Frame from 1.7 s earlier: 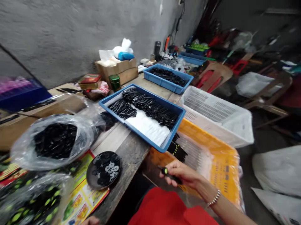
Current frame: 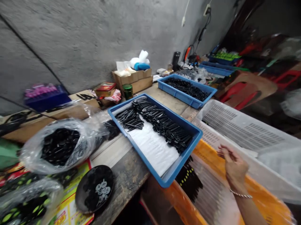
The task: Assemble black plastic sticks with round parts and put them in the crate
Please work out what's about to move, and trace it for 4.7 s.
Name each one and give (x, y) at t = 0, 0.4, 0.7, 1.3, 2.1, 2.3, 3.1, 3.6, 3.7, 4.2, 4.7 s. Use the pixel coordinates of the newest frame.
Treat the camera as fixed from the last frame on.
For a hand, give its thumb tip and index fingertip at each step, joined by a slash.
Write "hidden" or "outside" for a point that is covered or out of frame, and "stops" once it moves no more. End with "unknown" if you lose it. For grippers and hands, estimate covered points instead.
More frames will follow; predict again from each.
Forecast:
black plastic stick: hidden hidden hidden outside outside outside (123, 220) (128, 209) (129, 209) outside outside
small round black washer: hidden hidden hidden hidden hidden hidden hidden hidden (95, 201) outside outside
right hand: (221, 147)/(219, 144) (136, 131)/(132, 123) (131, 126)/(131, 125) outside outside outside outside/(122, 218) (125, 218)/(128, 208) (127, 216)/(129, 208) outside outside

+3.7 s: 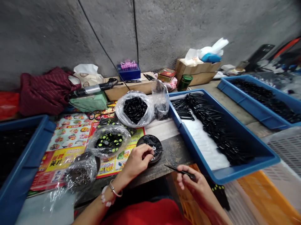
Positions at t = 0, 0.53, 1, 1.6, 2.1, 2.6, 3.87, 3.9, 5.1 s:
black plastic stick: (181, 171) (164, 188) (160, 192) (160, 194) (156, 206) (151, 214) (153, 194) (153, 194) (151, 191)
small round black washer: (153, 152) (158, 179) (157, 186) (157, 188) (153, 200) (148, 208) (151, 189) (151, 189) (149, 186)
left hand: (151, 155)/(154, 158) (153, 180)/(158, 181) (152, 184)/(159, 186) (153, 189)/(158, 189) (148, 200)/(153, 203) (143, 205)/(147, 210) (145, 185)/(150, 192) (146, 185)/(150, 192) (145, 184)/(149, 187)
right hand: (182, 175)/(177, 171) (160, 185)/(155, 186) (157, 191)/(152, 190) (156, 191)/(156, 204) (153, 202)/(153, 212) (148, 211)/(148, 215) (151, 191)/(149, 200) (151, 191)/(149, 200) (149, 188)/(149, 196)

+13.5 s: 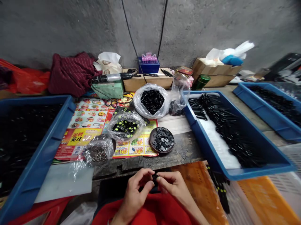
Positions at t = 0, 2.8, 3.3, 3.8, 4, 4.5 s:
black plastic stick: (157, 181) (140, 186) (143, 182) (156, 171) (157, 168) (157, 165)
small round black washer: (155, 176) (138, 184) (141, 179) (154, 162) (153, 161) (154, 157)
black plastic stick: hidden hidden outside (140, 170) (141, 170) (144, 169)
left hand: (153, 182)/(154, 176) (3, 185)/(16, 181) (21, 161)/outside (137, 172)/(136, 171) (138, 174)/(142, 169) (143, 171)/(147, 174)
right hand: (155, 177)/(158, 190) (137, 184)/(145, 198) (140, 178)/(143, 188) (152, 160)/(151, 167) (154, 158)/(152, 166) (155, 158)/(150, 160)

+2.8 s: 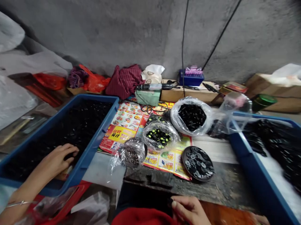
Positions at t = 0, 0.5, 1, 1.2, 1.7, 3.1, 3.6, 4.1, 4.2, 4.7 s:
black plastic stick: (172, 205) (175, 202) (196, 198) (196, 195) (196, 190) (188, 200) hidden hidden hidden hidden
small round black washer: (170, 201) (173, 197) (193, 185) (192, 184) (192, 179) hidden hidden hidden hidden hidden
black plastic stick: hidden (83, 141) (174, 187) (176, 188) (181, 188) (184, 197) hidden hidden hidden hidden
left hand: (73, 153)/(78, 153) (95, 143)/(78, 125) (172, 189)/(170, 187) (171, 191)/(175, 187) (181, 191)/(182, 195) (180, 192)/(183, 195) (206, 121)/(209, 119) (203, 120)/(209, 118) (203, 120)/(209, 118) (191, 140)/(196, 141)
right hand: (171, 202)/(175, 222) (174, 196)/(173, 208) (192, 183)/(187, 190) (193, 181)/(189, 188) (194, 182)/(186, 180) (190, 193)/(179, 204) (191, 202)/(184, 213) (194, 201)/(188, 213) (195, 203)/(189, 216) (201, 200)/(192, 212)

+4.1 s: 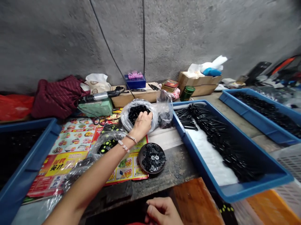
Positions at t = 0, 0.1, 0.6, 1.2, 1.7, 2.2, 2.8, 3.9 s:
black plastic stick: hidden hidden hidden (147, 206) (145, 207) (145, 208) (144, 213) (142, 214)
round black plastic cap: hidden hidden (134, 142) (133, 186) (140, 198) (143, 200) (140, 205) (137, 204)
left hand: (147, 121)/(153, 117) (147, 121)/(153, 117) (133, 146)/(139, 144) (136, 185)/(135, 184) (140, 193)/(140, 194) (144, 197)/(143, 197) (138, 212)/(148, 206) (78, 190)/(84, 182)
right hand: (145, 206)/(146, 220) (146, 207)/(147, 223) (148, 202)/(148, 217) (145, 201)/(142, 212) (144, 202)/(141, 214) (145, 201)/(144, 218) (143, 205)/(140, 218) (140, 211)/(137, 210)

